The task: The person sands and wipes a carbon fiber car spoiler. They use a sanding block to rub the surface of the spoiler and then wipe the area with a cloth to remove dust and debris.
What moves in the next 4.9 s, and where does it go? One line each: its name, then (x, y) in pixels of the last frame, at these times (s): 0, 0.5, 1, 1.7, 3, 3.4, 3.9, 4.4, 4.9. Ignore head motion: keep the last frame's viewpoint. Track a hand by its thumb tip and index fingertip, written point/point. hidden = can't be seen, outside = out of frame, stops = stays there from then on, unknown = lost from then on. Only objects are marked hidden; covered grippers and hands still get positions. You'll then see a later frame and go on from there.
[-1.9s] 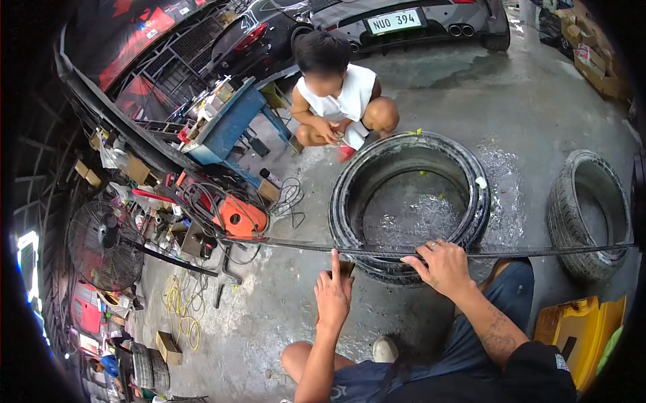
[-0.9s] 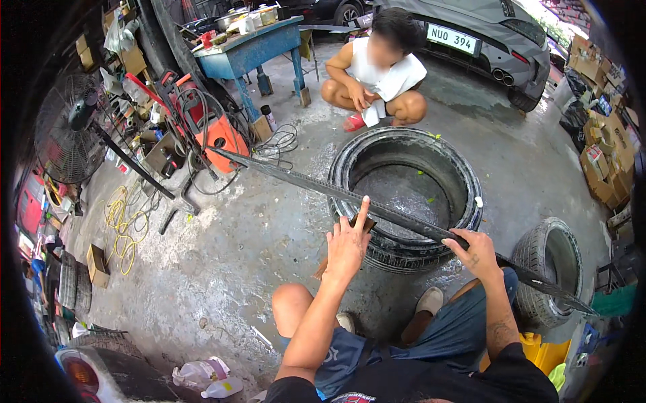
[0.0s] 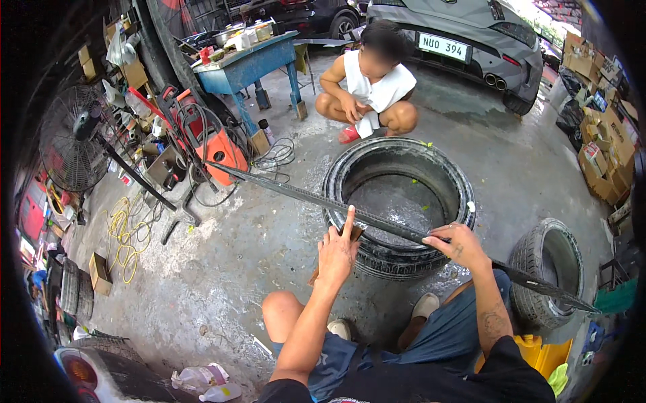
right hand: (428, 241)/(433, 236) (425, 243)/(435, 238) (434, 231)/(444, 236) (437, 228)/(443, 240) (424, 205)/(428, 217) (431, 204)/(425, 217) (437, 199)/(427, 208) (440, 199)/(436, 215) (434, 203)/(430, 216)

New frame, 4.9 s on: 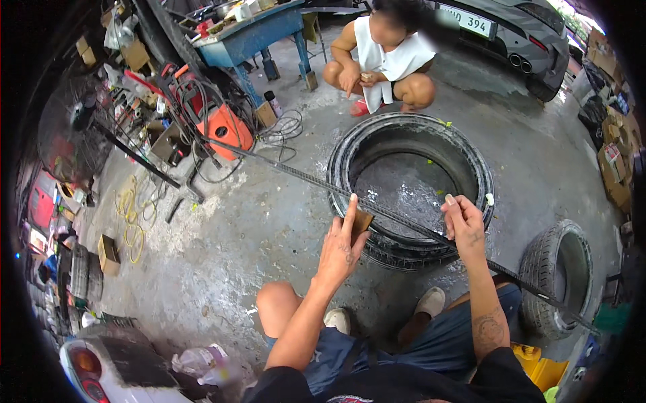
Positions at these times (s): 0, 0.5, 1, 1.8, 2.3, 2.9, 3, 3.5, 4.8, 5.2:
right hand: (452, 200)/(445, 214) (449, 201)/(445, 205) (453, 175)/(447, 188) (392, 157)/(404, 164) (396, 154)/(405, 161) (399, 155)/(407, 161) (398, 156)/(406, 162) (396, 156)/(405, 162) stops

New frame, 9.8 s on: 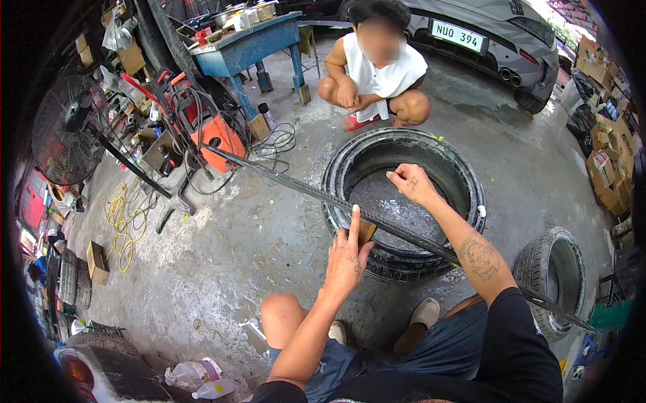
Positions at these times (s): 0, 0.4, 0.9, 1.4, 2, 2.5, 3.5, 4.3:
long carbon fiber spoiler: (408, 235) (409, 234) (441, 242) (434, 229) (426, 242) (422, 236) (421, 242) (412, 238)
brown sanding block with sandpaper: (365, 232) (368, 226) (369, 223) (351, 222) (335, 276) (335, 247) (323, 255) (379, 313)
left hand: (368, 246)/(352, 208) (368, 236)/(359, 200) (368, 232)/(351, 197) (358, 229)/(349, 196) (336, 252)/(330, 234) (310, 227)/(325, 221) (314, 236)/(312, 228) (380, 320)/(384, 305)
right hand: (388, 175)/(395, 179) (393, 180)/(401, 184) (549, 305)/(530, 305) (534, 265)/(521, 262) (534, 275)/(522, 274) (530, 282)/(525, 281) (484, 290)/(477, 287) (520, 360)/(511, 358)

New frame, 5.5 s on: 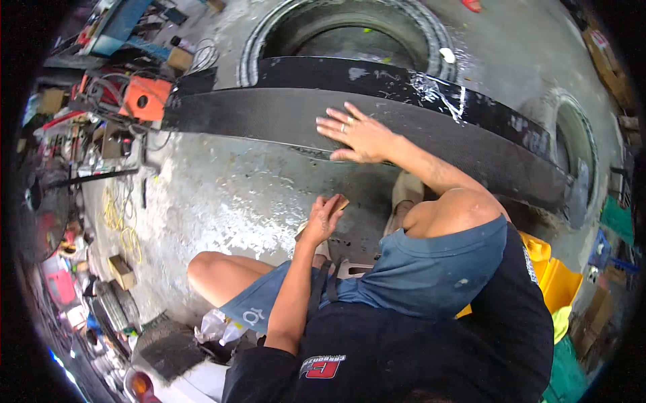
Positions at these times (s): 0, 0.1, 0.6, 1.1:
right hand: (339, 154)/(325, 124) (338, 128)/(334, 95) (290, 165)/(274, 142) (327, 150)/(309, 130)

